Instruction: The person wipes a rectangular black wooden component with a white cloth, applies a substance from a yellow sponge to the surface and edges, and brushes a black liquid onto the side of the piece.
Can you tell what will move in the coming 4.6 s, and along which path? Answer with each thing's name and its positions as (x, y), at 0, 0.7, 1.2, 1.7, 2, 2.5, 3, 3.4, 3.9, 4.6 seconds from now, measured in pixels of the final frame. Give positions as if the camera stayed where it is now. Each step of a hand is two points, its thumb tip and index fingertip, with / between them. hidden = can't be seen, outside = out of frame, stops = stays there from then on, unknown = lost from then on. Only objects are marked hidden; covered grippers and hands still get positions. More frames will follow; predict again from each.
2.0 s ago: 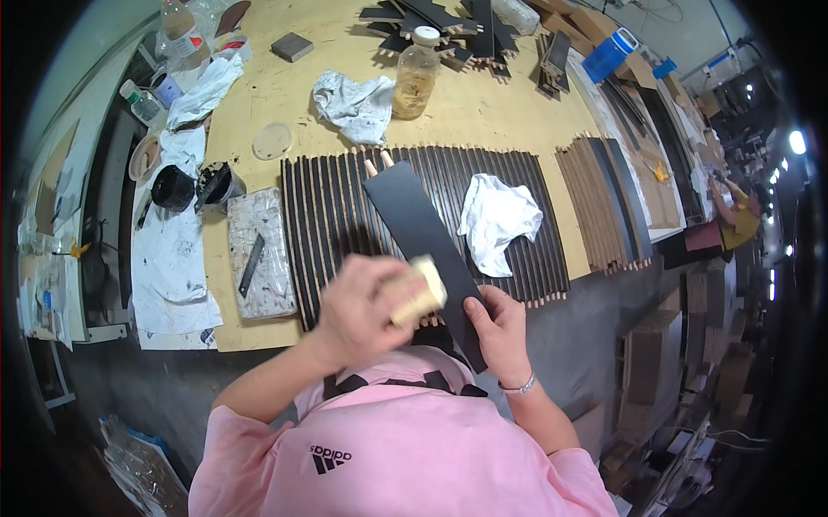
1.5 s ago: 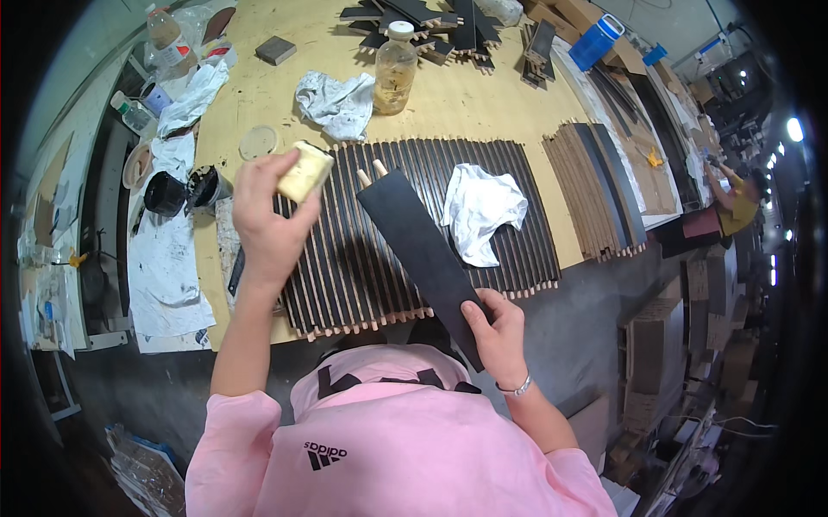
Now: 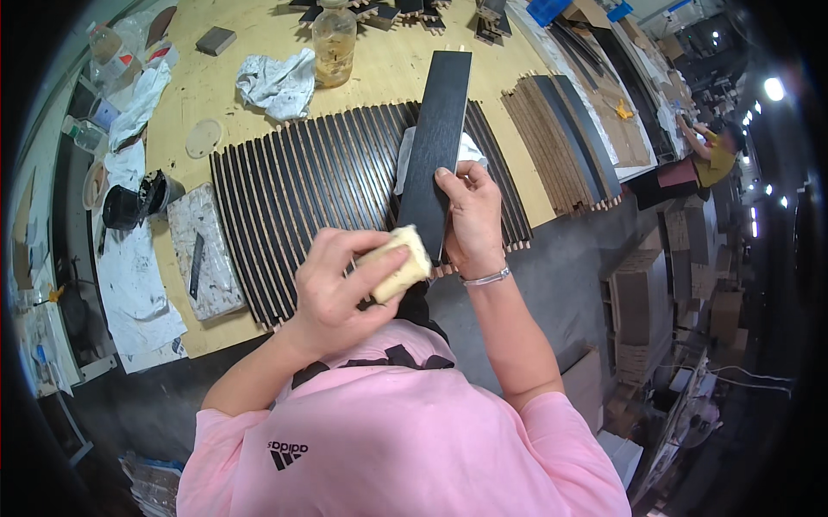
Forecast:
black wooden slat with dowels: (435, 153) (442, 147) (432, 160) (420, 162) (388, 175) (368, 205) (403, 222) (478, 186) (512, 210) (488, 196)
yellow sponge: (396, 264) (336, 244) (369, 247) (396, 269) (421, 290) (392, 252) (120, 249) (143, 271) stops
clean white cloth: (470, 155) (470, 155) (470, 155) (470, 155) (470, 155) (470, 155) (470, 155) (470, 155) (449, 170) (448, 79)
left hand: (388, 286)/(402, 250) (333, 268)/(349, 231) (355, 273)/(366, 226) (388, 293)/(406, 253) (405, 312)/(429, 278) (364, 255)/(376, 212) (132, 249)/(113, 244) (180, 224)/(165, 212) (429, 176)/(445, 157) (404, 89)/(409, 73)
right hand: (439, 168)/(442, 169) (448, 165)/(447, 168) (437, 181)/(398, 174) (422, 191)/(381, 188) (407, 215)/(370, 222) (398, 241)/(371, 273) (428, 263)/(393, 281) (481, 232)/(445, 229) (506, 246)/(487, 235) (509, 222)/(474, 249)

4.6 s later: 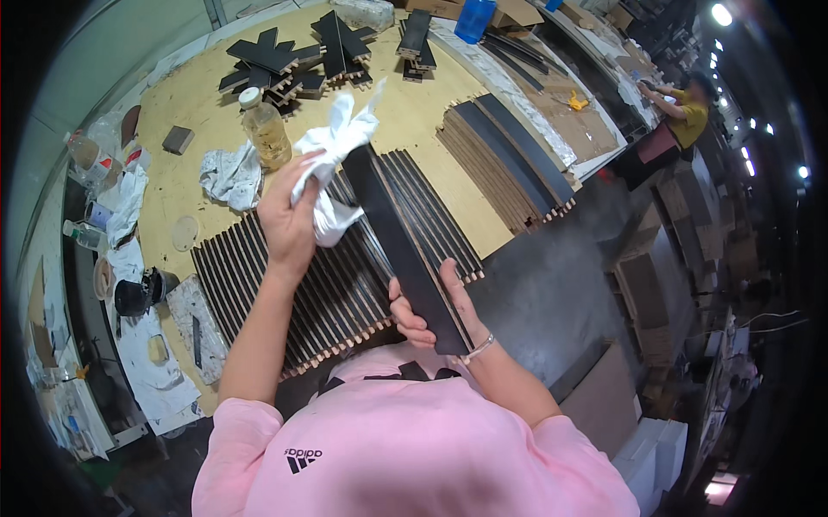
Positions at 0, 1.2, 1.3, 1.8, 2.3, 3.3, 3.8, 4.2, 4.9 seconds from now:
black wooden slat with dowels: (405, 249) (437, 179) (446, 184) (431, 167) (433, 169) (397, 258) (430, 310) (454, 212) (433, 202)
clean white cloth: (333, 162) (412, 296) (376, 296) (413, 322) (410, 319) (351, 215) (371, 226) (361, 240) (411, 239)
left hand: (309, 176)/(313, 158) (400, 303)/(414, 290) (387, 285)/(393, 276) (428, 289)/(424, 253) (423, 289)/(420, 254) (360, 201)/(368, 173) (404, 272)/(412, 241) (378, 233)/(367, 225) (419, 224)/(407, 224)
right hand: (431, 268)/(400, 299) (472, 189)/(422, 212) (478, 189)/(425, 211) (470, 181)/(409, 207) (467, 183)/(408, 204) (428, 264)/(395, 280) (442, 270)/(412, 295) (491, 224)/(433, 226) (435, 206)/(419, 202)

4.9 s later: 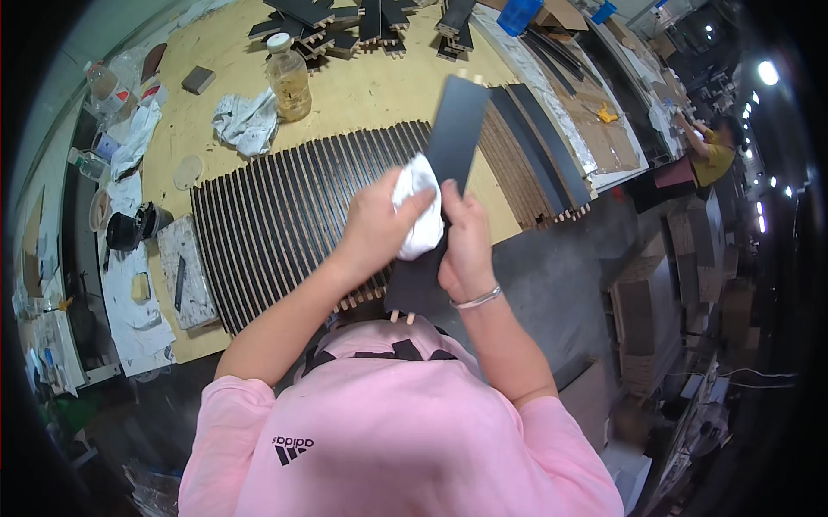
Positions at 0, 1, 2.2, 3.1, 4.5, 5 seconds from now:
black wooden slat with dowels: (448, 174) (381, 196) (458, 252) (414, 248) (436, 241) (427, 255)
clean white cloth: (418, 207) (456, 314) (337, 202) (390, 167) (321, 172) (297, 198)
left hand: (429, 194)/(416, 193) (453, 307)/(457, 281) (346, 174)/(346, 172) (391, 137)/(383, 128) (334, 156)/(325, 151) (359, 186)/(345, 152)
right hand: (449, 179)/(433, 173) (409, 234)/(392, 242) (451, 257)/(407, 266) (437, 222)/(397, 249) (459, 224)/(426, 256) (445, 242)/(424, 269)

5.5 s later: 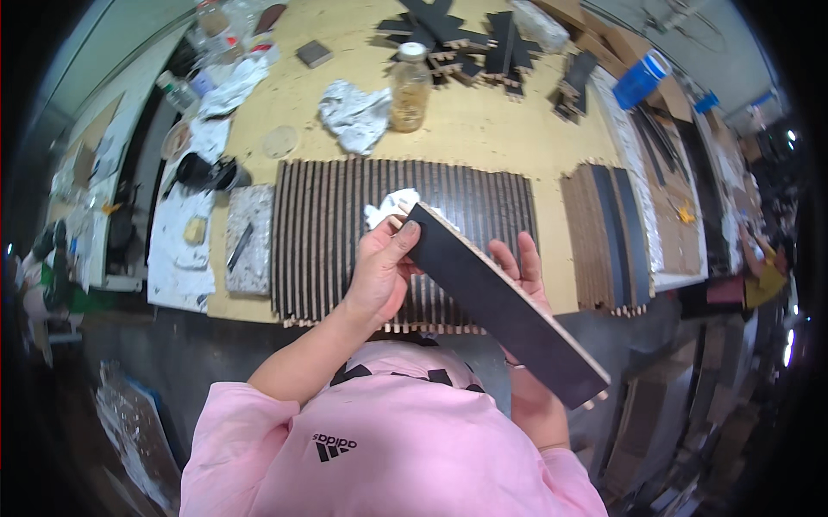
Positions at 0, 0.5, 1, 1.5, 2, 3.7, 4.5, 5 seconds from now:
black wooden slat with dowels: (502, 305) (455, 245) (350, 236) (370, 232) (390, 232) (392, 272) (364, 289) (388, 276)
yellow sponge: (194, 230) (194, 230) (198, 226) (251, 277) (273, 281) (310, 284) (282, 155) (307, 274)
left hand: (412, 220)/(418, 220) (311, 265)/(327, 273) (207, 237)/(195, 218) (253, 296)/(256, 282) (270, 302)/(280, 288) (308, 319)/(323, 318) (292, 166)/(303, 156) (314, 290)/(327, 283)
right hand: (522, 294)/(512, 238) (456, 245)/(435, 215) (344, 229)/(342, 211) (391, 220)/(356, 210) (403, 222)/(373, 229) (403, 257)/(385, 251) (366, 302)/(360, 294) (390, 284)/(380, 279)

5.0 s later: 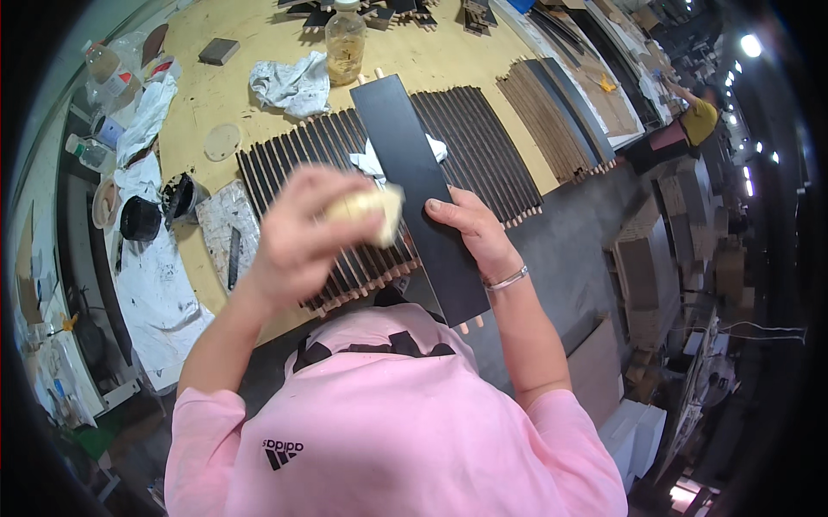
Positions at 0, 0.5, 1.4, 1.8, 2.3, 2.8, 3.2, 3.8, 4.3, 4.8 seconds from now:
black wooden slat with dowels: (419, 199) (431, 178) (413, 217) (408, 225) (390, 238) (397, 252) (415, 257) (490, 265) (444, 291) (425, 311)
yellow sponge: (366, 215) (399, 219) (285, 117) (265, 146) (168, 264) (171, 279) stops
thin dark metal blade: (234, 257) (234, 257) (234, 257) (234, 257) (234, 257) (234, 257) (234, 257) (234, 257) (247, 259) (275, 309)
left hand: (360, 243)/(382, 220) (383, 255)/(416, 235) (289, 145)/(304, 118) (265, 173)/(272, 145) (170, 274)/(161, 256) (281, 253)/(273, 228) (289, 244)/(286, 223) (280, 205)/(279, 195) (250, 283)/(244, 263) (270, 324)/(270, 311)
right hand: (427, 202)/(409, 208) (442, 164)/(419, 171) (431, 233)/(414, 237) (428, 246)/(412, 248) (411, 260)/(401, 258) (418, 281)/(404, 271) (436, 294)/(417, 276) (471, 294)/(461, 265) (426, 317)/(423, 293) (422, 326)/(419, 301)

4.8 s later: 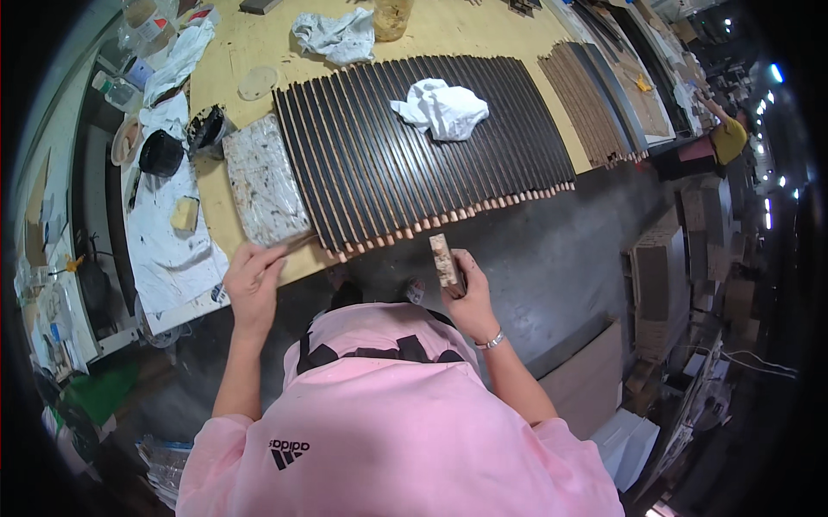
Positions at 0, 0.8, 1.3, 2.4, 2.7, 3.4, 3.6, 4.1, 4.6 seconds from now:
black wooden slat with dowels: (450, 271) (500, 299) (503, 298) (515, 291) stops
thin dark metal blade: (292, 247) (506, 316) (509, 309) (540, 318) (540, 315) (524, 295) (535, 302) (541, 305) (532, 287)
left hand: (284, 266)/(286, 251) (464, 319)/(466, 314) (469, 314)/(469, 309) (498, 318)/(499, 314) (499, 315)/(498, 313) (488, 301)/(487, 298) (491, 303)/(492, 300) (497, 306)/(498, 301) (495, 296)/(494, 292)
right hand: (445, 288)/(446, 260) (497, 309)/(503, 291) (503, 309)/(508, 292) (516, 306)/(519, 288) (517, 303)/(523, 285) (520, 301)/(526, 284) (520, 301)/(525, 284) (514, 308)/(516, 288) (511, 310)/(513, 296)

